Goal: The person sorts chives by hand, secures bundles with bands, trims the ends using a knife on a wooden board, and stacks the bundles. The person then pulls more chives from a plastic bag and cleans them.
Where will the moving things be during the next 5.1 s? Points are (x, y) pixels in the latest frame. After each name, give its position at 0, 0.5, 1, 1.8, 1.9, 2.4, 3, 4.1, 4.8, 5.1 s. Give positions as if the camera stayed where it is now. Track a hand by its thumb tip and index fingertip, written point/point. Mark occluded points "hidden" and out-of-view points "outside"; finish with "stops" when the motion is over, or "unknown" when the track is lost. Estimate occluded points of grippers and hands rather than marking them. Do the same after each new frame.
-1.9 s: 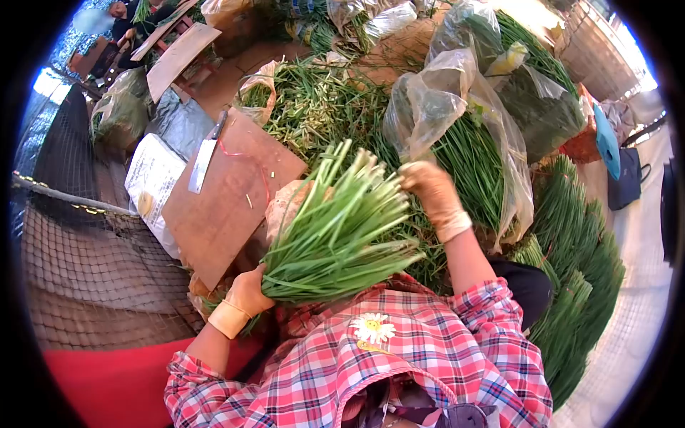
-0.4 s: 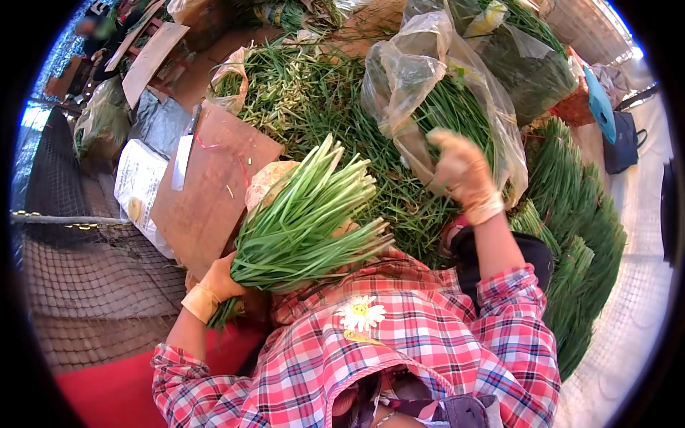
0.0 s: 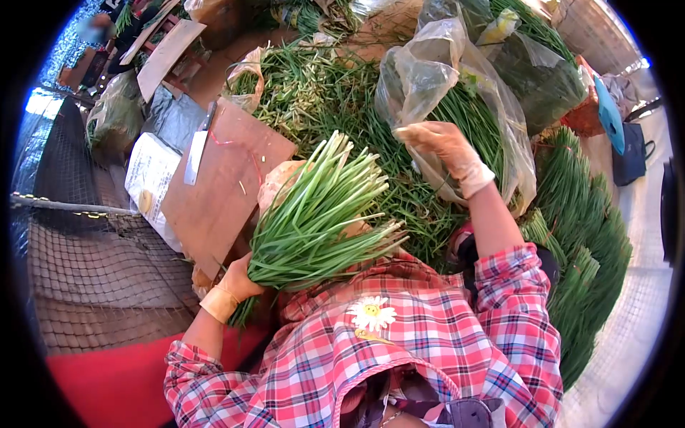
bunch of green chives: (312, 225) (308, 217) (310, 216) (307, 219) (306, 218) (310, 218) (309, 216) (297, 213) stops
left hand: (273, 278)/(270, 253) (281, 285)/(281, 261) (285, 286)/(289, 264) (288, 290)/(288, 265) (290, 288)/(289, 263) (296, 283)/(286, 260) (294, 279)/(288, 256) (286, 293)/(290, 272) (285, 292)/(290, 266) (292, 291)/(292, 264)
right hand: (412, 130)/(401, 128) (394, 124)/(387, 123) (359, 148)/(357, 147) (417, 109)/(406, 110) (422, 124)/(412, 112) (332, 165)/(352, 148) (345, 149)/(341, 143) (350, 190)/(341, 185) (484, 168)/(485, 158) (355, 210)/(353, 182)

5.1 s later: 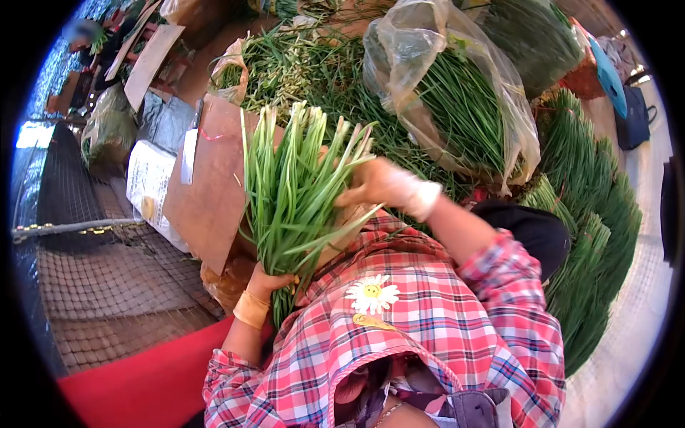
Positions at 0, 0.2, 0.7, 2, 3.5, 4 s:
left hand: (294, 279)/(292, 250) (291, 280)/(291, 253) (290, 278)/(293, 249) (300, 279)/(294, 250) (292, 284)/(295, 255) (278, 280)/(273, 253)
right hand: (345, 189)/(342, 160) (416, 101)/(409, 105) (338, 156)/(336, 154) (372, 136)/(366, 152) (387, 134)/(383, 129) (389, 154)/(396, 128)

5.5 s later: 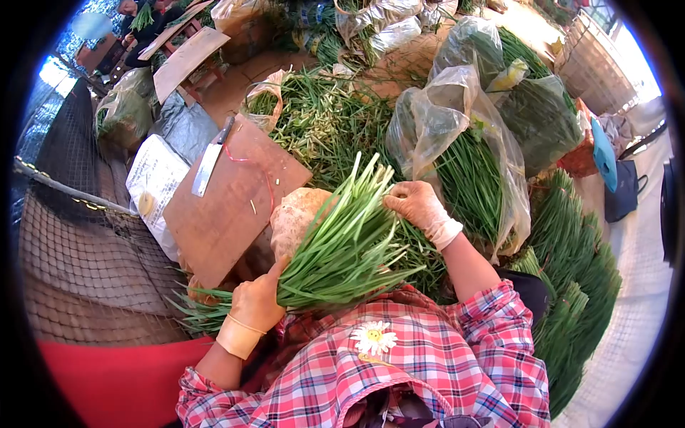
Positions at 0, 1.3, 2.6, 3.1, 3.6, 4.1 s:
bunch of green chives: (332, 251) (326, 266) (336, 230) (320, 246) (316, 254) (322, 253)
left hand: (288, 295)/(283, 257) (269, 300)/(276, 263) (310, 314)/(315, 291) (292, 321)/(288, 294) (290, 313)/(283, 287) (293, 316)/(287, 287)
right hand: (385, 201)/(390, 206) (408, 224)/(413, 223) (398, 254)/(397, 249) (433, 215)/(431, 197) (363, 208)/(361, 201) (379, 213)/(377, 209)

